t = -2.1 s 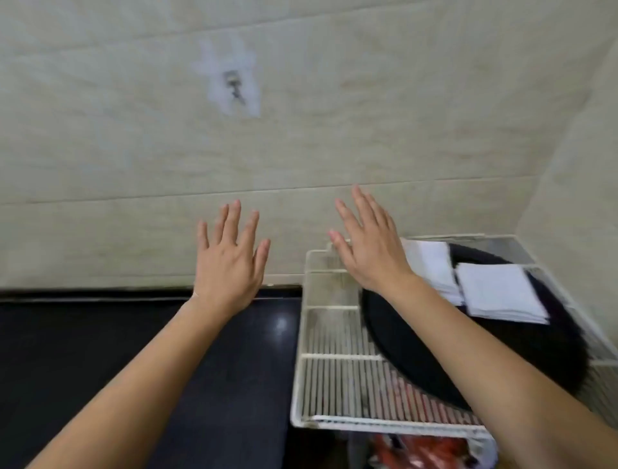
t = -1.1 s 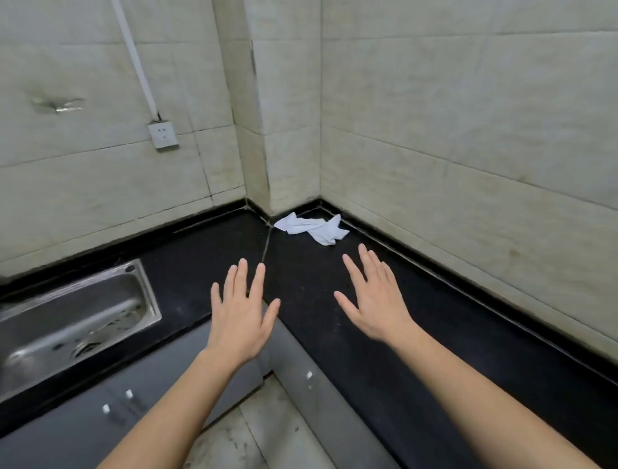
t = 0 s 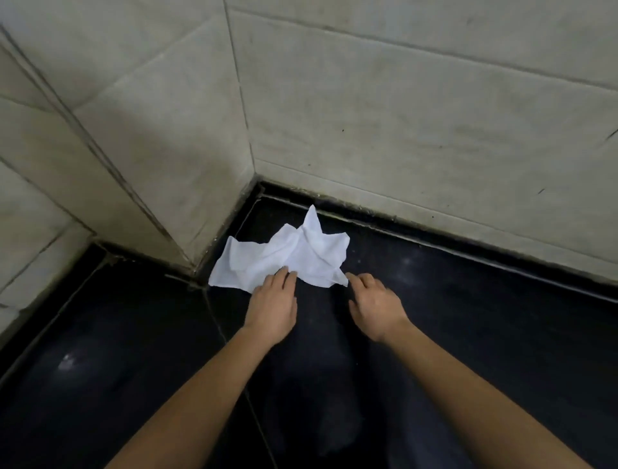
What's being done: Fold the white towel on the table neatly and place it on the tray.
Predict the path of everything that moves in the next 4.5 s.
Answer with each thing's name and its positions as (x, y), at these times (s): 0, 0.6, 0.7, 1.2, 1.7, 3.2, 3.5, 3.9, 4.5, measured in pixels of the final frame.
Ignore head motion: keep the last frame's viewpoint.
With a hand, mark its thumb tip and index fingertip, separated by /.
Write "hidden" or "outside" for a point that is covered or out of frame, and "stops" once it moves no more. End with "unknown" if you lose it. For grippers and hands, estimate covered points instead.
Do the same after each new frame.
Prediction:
white towel: (319, 251) (345, 280) (356, 284) (369, 282) (354, 272) (338, 360) (339, 361) (339, 360) (343, 358)
left hand: (293, 298)/(291, 269) (301, 304)/(302, 302) (311, 299)/(309, 299) (310, 266)/(312, 258) (304, 293)/(305, 283) (288, 347)/(286, 340) (294, 346)/(278, 329) (322, 365)/(304, 332) (349, 385)/(329, 333)
right hand: (351, 299)/(349, 271) (394, 297)/(400, 302) (412, 291)/(415, 295) (450, 248)/(446, 251) (431, 279)/(425, 272) (379, 327)/(378, 321) (387, 324)/(385, 308) (360, 359)/(364, 323) (386, 359)/(385, 355)

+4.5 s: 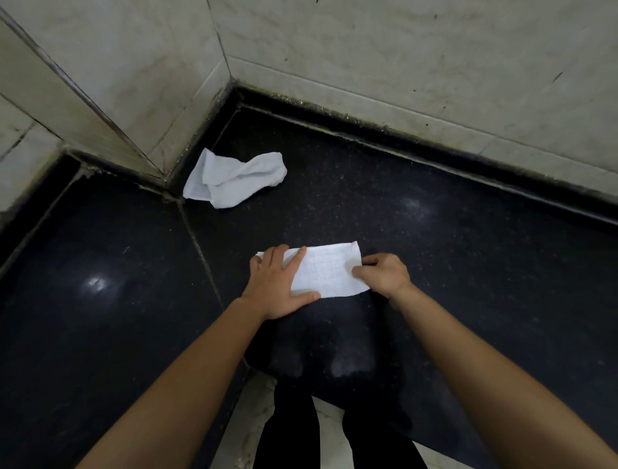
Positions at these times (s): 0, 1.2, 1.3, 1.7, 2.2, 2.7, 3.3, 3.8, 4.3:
white towel: (315, 270) (274, 275) (276, 275) (279, 276) (281, 273) (333, 253) outside hidden hidden
left hand: (316, 292)/(301, 245) (255, 274)/(250, 254) (260, 284)/(254, 257) (257, 291)/(246, 262) (244, 289)/(237, 270) (299, 253)/(325, 245) (602, 360)/(602, 331) outside unknown
right hand: (356, 270)/(356, 267) (287, 272)/(292, 246) (287, 274)/(295, 240) (303, 264)/(317, 241) (294, 267)/(290, 260) (358, 250)/(343, 234) outside unknown

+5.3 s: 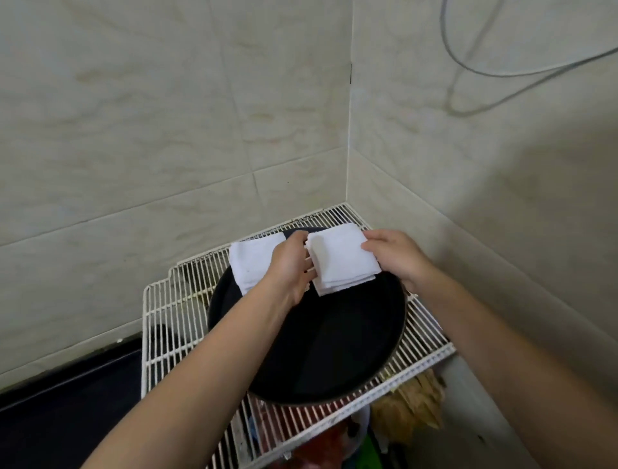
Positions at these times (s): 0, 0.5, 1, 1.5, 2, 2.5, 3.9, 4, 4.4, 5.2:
left hand: (311, 239)/(321, 244) (313, 250)/(308, 246) (289, 261)/(286, 235) outside unknown
right hand: (363, 247)/(360, 235) (360, 240)/(351, 226) (339, 225)/(337, 205) outside unknown

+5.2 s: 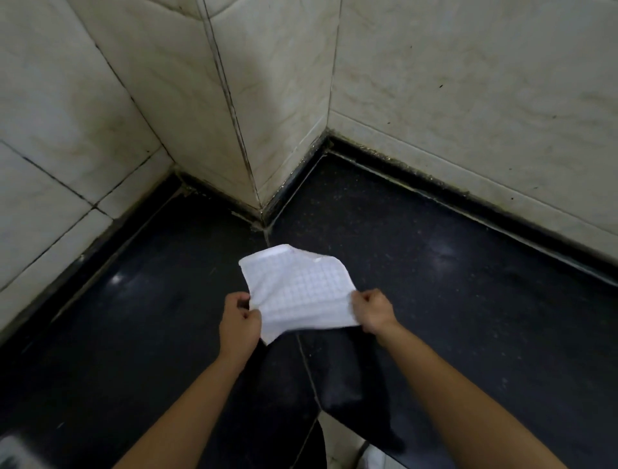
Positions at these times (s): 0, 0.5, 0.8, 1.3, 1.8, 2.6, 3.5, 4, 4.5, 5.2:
white towel: (299, 292) (304, 315) (307, 324) (351, 345) (349, 295) (327, 356) (317, 324) stops
left hand: (254, 315)/(252, 300) (282, 372)/(263, 349) (268, 362)/(255, 343) (274, 324)/(279, 321) (282, 314)/(280, 306) (287, 417)/(290, 405) (262, 315)/(260, 311) (287, 340)/(279, 314) (291, 338)/(275, 305) (324, 345)/(311, 299)
right hand: (354, 291)/(356, 304) (370, 337)/(359, 334) (366, 348)/(360, 330) (420, 295)/(416, 293) (418, 292)/(412, 288) (392, 373)/(385, 368) (360, 289)/(359, 280) (346, 331)/(346, 296) (354, 325)/(366, 291) (366, 323)/(362, 321)

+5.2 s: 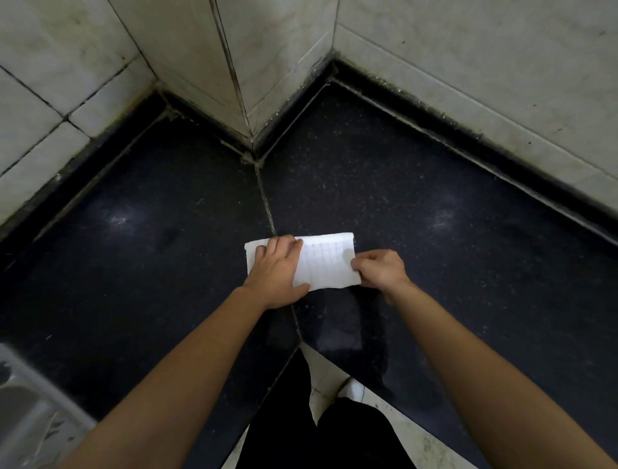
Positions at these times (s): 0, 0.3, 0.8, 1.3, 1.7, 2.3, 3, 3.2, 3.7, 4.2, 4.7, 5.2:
white towel: (305, 262) (305, 261) (269, 260) (269, 266) (271, 266) (269, 263) (388, 260) (475, 294) outside hidden hidden hidden
left hand: (310, 282)/(300, 237) (311, 283)/(302, 238) (220, 255)/(228, 253) (227, 257)/(231, 258) (255, 286)/(244, 283) (246, 282)/(240, 277) (369, 247)/(377, 232) (456, 275)/(467, 253) outside unknown
right hand: (354, 264)/(351, 261) (348, 254)/(347, 253) (268, 255)/(270, 248) (271, 270)/(263, 261) (291, 266)/(302, 240) (282, 257)/(279, 249) (428, 264)/(407, 238) (524, 312)/(504, 277) outside unknown

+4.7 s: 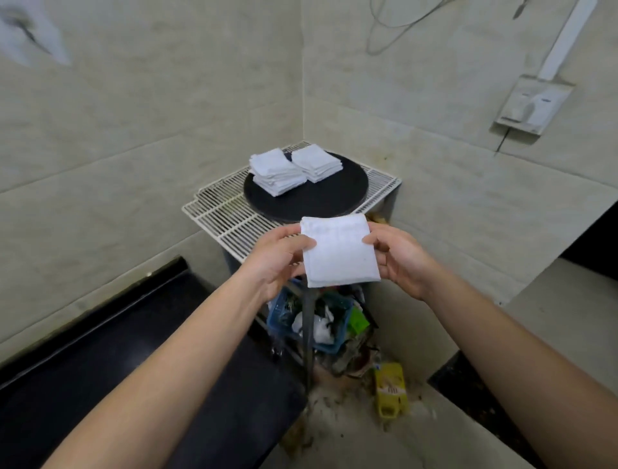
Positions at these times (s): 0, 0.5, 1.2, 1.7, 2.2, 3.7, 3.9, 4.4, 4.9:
white towel: (339, 250) (351, 176) (317, 148) (317, 151) (316, 152) (308, 144) (307, 152) (303, 157) (302, 159)
stack of folded white towels: (318, 166) (318, 166) (318, 166) (318, 166) (317, 166) (310, 155) (308, 162) (304, 168) (303, 169)
left hand: (313, 245)/(318, 232) (335, 176)/(330, 175) (305, 144)/(307, 147) (328, 161)/(316, 159) (330, 171)/(325, 165) (278, 175)/(262, 179) (278, 174)/(261, 179) (273, 170)/(262, 168) (275, 171)/(260, 168)
right hand: (366, 241)/(352, 226) (365, 162)/(357, 159) (329, 142)/(322, 139) (334, 154)/(330, 152) (329, 156)/(326, 154) (312, 145)/(310, 147) (312, 152)/(312, 156) (315, 153)/(313, 145) (313, 152)/(315, 146)

